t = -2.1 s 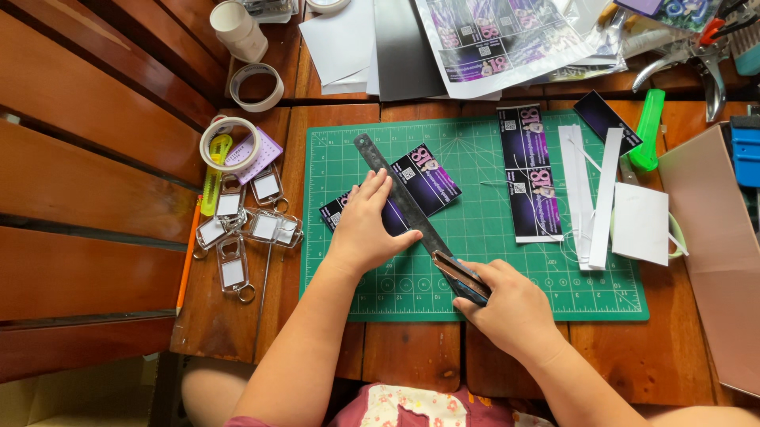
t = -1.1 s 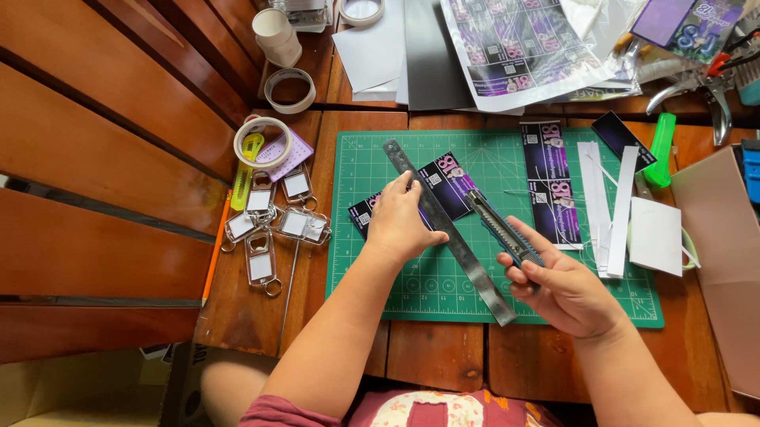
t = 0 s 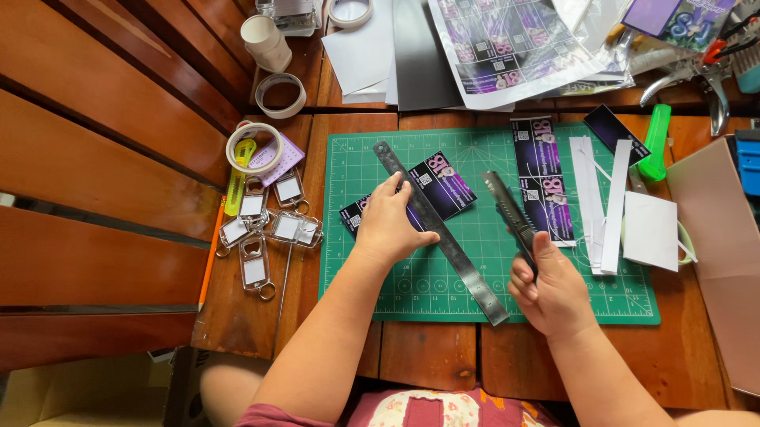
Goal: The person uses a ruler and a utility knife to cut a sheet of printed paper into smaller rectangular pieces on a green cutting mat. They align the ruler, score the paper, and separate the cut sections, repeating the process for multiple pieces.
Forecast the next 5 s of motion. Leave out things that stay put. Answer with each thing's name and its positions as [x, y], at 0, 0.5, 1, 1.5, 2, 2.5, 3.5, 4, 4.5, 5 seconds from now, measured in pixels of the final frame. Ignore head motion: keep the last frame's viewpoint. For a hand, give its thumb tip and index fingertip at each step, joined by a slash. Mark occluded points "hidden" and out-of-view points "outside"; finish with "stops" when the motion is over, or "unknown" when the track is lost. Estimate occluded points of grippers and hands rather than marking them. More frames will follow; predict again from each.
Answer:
blue-handled utility knife: [514, 222] [515, 256] [520, 235] [433, 189] [422, 187] [418, 188] [463, 249] [522, 271] [497, 295] [497, 297]
metal ruler: [441, 232] [441, 231] [442, 230] [437, 226] [430, 222] [425, 216] [440, 230] stops
left hand: [436, 241]/[407, 187] [438, 239]/[410, 184] [437, 240]/[411, 184] [437, 240]/[410, 185] [432, 234]/[410, 185] [429, 211]/[408, 185] [434, 231]/[405, 184] stops
right hand: [545, 233]/[520, 238] [532, 270]/[510, 254] [527, 252]/[516, 237] [441, 209]/[435, 172] [429, 208]/[425, 174] [425, 203]/[418, 175] [475, 267]/[460, 234] [523, 294]/[517, 262] [490, 324]/[503, 301] [492, 323]/[500, 299]

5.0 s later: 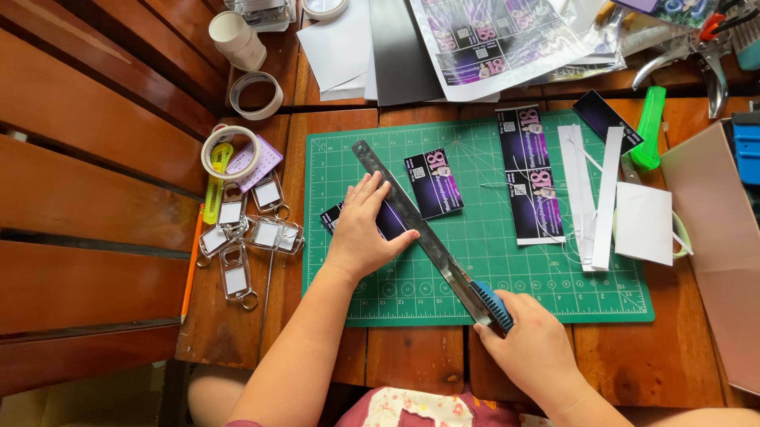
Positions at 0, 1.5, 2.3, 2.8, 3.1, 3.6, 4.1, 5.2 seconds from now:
blue-handled utility knife: [484, 299] [487, 301] [467, 179] [509, 148] [446, 177] [490, 302] [486, 303] [484, 303]
purple printed card: [433, 184] [433, 184] [434, 185] [464, 166] stops
right hand: [480, 327]/[487, 302] [480, 327]/[488, 301] [441, 205]/[477, 187] [485, 176]/[519, 152] [443, 195]/[444, 165] [482, 331]/[502, 303] [481, 328]/[492, 303] [482, 329]/[486, 305]

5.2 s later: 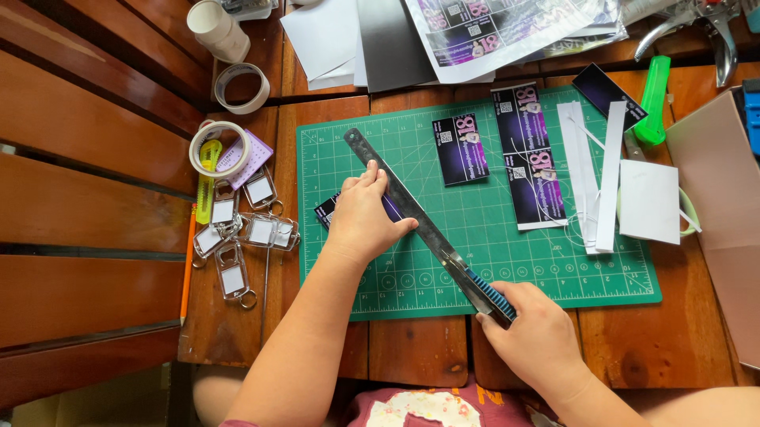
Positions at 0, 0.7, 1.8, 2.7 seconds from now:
blue-handled utility knife: [484, 291] [486, 291] [394, 179] [419, 212]
metal ruler: [422, 222] [421, 222] [404, 209] [416, 220]
left hand: [417, 224]/[381, 171] [418, 225]/[379, 171] [398, 199]/[382, 174] [412, 220]/[378, 171]
right hand: [484, 317]/[487, 292] [483, 317]/[487, 294] [401, 191]/[391, 160] [432, 227]/[414, 193]

